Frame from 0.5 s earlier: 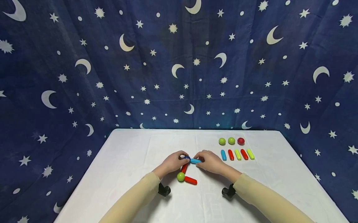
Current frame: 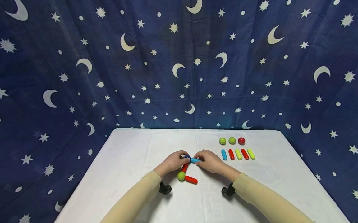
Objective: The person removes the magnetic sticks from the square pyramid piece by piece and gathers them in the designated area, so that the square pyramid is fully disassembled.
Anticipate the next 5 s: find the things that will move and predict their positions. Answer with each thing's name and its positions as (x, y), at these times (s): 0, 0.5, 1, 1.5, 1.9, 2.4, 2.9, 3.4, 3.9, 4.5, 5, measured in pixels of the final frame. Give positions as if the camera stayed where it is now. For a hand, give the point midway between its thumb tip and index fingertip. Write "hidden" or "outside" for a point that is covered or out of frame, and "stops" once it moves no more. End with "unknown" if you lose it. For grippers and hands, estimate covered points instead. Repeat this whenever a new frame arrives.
light blue magnetic stick: (196, 160) (196, 161) (197, 160) (219, 145) (245, 141) (258, 152) stops
right hand: (196, 163) (196, 163) (198, 162) (220, 145) (247, 140) (261, 151) (261, 152) (262, 152) (261, 153) (262, 152) (246, 142)

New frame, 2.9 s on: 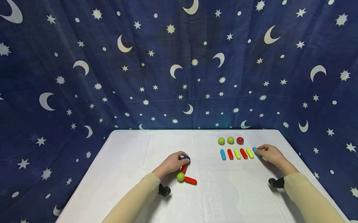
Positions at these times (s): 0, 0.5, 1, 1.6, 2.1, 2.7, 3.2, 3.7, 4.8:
dark blue magnetic ball: (187, 159) (187, 160) (187, 159) (187, 159) (190, 160) (199, 163) (199, 163) (199, 163) (238, 133)
red magnetic stick: (184, 168) (184, 168) (184, 168) (184, 169) (186, 166) (191, 164) stops
red magnetic stick: (191, 181) (191, 181) (191, 181) (190, 181) (189, 181) (182, 176) stops
left hand: (190, 160) (190, 160) (190, 160) (189, 160) (188, 167) (194, 166) stops
right hand: (260, 151) (260, 152) (260, 152) (260, 151) (245, 141) (200, 164) (199, 164) (199, 164) (240, 134)

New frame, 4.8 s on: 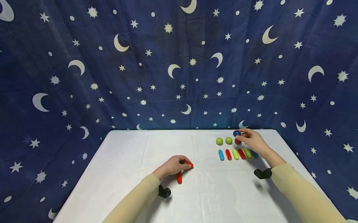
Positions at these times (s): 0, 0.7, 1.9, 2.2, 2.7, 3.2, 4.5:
dark blue magnetic ball: (237, 133) (247, 139) stops
lime green magnetic ball: hidden hidden hidden hidden (178, 165) (180, 166) (185, 161)
left hand: (192, 168) (192, 168) (192, 168) (192, 168) (186, 164) (184, 167) (189, 163)
right hand: (239, 134) (251, 139) (252, 140) (252, 140) (256, 130) (213, 146) (194, 168)

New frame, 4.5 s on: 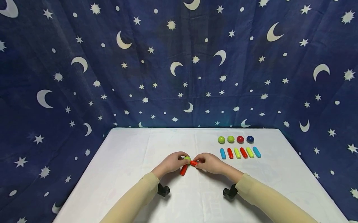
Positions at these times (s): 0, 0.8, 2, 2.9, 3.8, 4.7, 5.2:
red magnetic stick: (194, 164) (218, 149) (263, 151) stops
lime green magnetic ball: (187, 159) (187, 160) (187, 160) (187, 160) (191, 162) stops
right hand: (196, 166) (220, 150) (267, 152) (268, 152) (259, 139) (195, 164) (193, 164)

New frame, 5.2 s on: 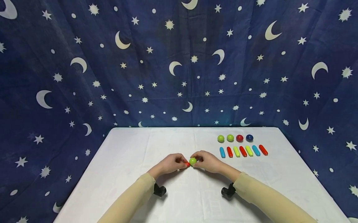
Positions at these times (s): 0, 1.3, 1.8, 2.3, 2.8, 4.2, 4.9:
lime green magnetic ball: (193, 162) (258, 135) (260, 137) (259, 138) stops
right hand: (193, 163) (259, 135) (264, 137) (263, 139) (263, 139) (264, 140) (266, 135)

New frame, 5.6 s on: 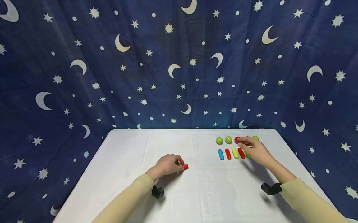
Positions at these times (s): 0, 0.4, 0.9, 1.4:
red magnetic stick: (185, 167) (190, 164) (206, 159) (213, 155)
left hand: (184, 169) (189, 167) (205, 161) (214, 156)
right hand: (240, 142) (231, 154) (231, 165) (234, 169)

